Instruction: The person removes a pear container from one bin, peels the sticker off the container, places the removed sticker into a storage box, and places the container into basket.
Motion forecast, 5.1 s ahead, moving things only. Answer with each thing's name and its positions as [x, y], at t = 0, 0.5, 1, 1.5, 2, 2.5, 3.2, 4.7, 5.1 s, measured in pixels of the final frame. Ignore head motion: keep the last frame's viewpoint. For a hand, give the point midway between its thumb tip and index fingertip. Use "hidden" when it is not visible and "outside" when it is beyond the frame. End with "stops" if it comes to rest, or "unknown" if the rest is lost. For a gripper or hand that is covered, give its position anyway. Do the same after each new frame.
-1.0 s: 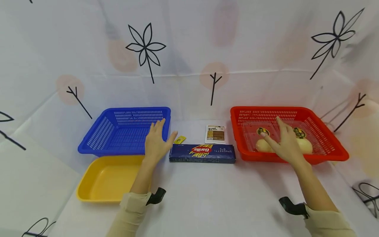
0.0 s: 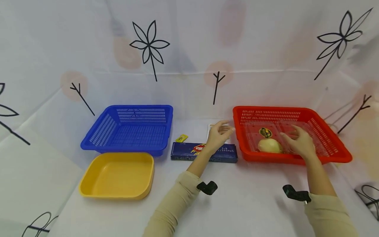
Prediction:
clear plastic container with pear: [265, 137] [265, 137] [265, 137] [264, 137] [264, 137] [265, 134] [270, 129] [255, 138] [245, 142]
round black and yellow sticker: [265, 132] [265, 132] [265, 132] [263, 132] [263, 132] [266, 128] [273, 121] [255, 128] [244, 132]
left hand: [239, 126] [257, 128] [267, 130] [269, 131] [270, 132] [270, 134] [269, 131] [246, 140] [234, 145]
right hand: [293, 129] [285, 131] [283, 130] [280, 131] [280, 131] [282, 132] [294, 127] [282, 136] [269, 140]

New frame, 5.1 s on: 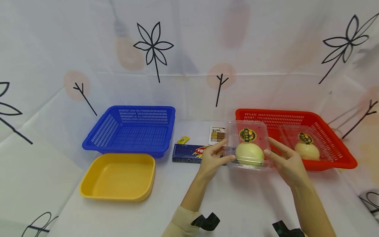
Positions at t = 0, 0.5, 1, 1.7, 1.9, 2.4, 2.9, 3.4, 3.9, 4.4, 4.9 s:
clear plastic container with pear: [248, 145] [231, 151] [219, 157] [212, 172] [211, 175] [209, 179] stops
round black and yellow sticker: [248, 135] [232, 141] [219, 149] [212, 162] [211, 165] [209, 170] stops
left hand: [237, 148] [222, 155] [209, 163] [201, 177] [200, 179] [199, 183] [199, 183] [201, 175] [209, 161] [213, 161] [213, 161]
right hand: [273, 144] [255, 151] [242, 159] [234, 173] [233, 175] [230, 180] stops

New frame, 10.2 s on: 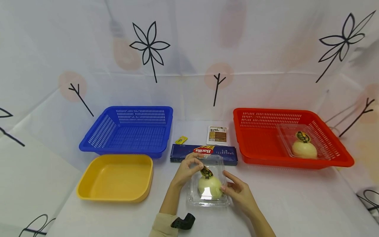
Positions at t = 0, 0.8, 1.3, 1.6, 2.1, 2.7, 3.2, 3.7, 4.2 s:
round black and yellow sticker: [206, 172] [204, 172] [203, 171] [202, 170] [198, 167] [184, 167] [150, 169] [135, 169] [129, 166]
left hand: [208, 168] [207, 167] [205, 166] [203, 164] [200, 162] [185, 163] [151, 167] [136, 168] [130, 167]

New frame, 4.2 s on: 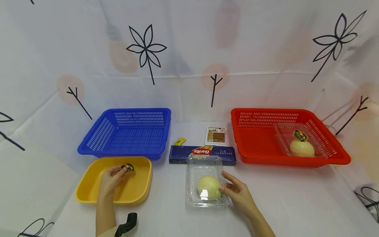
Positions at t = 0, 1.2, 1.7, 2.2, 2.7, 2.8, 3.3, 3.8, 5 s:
left hand: [129, 169] [132, 172] [133, 173] [132, 173] [133, 172] [134, 172] [133, 170] [133, 166] [171, 168]

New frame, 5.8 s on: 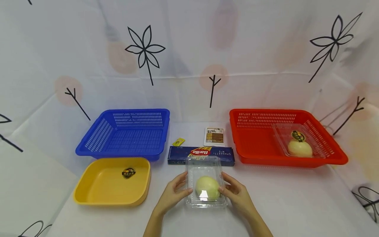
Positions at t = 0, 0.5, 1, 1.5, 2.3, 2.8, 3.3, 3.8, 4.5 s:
clear plastic container with pear: [205, 182] [205, 182] [205, 182] [205, 182] [199, 176] [190, 165] [175, 150] [160, 141] [147, 129]
left hand: [195, 182] [195, 185] [195, 189] [195, 192] [186, 187] [177, 176] [163, 161] [148, 150] [135, 137]
right hand: [226, 182] [226, 182] [226, 187] [227, 190] [222, 188] [213, 176] [198, 160] [183, 152] [169, 139]

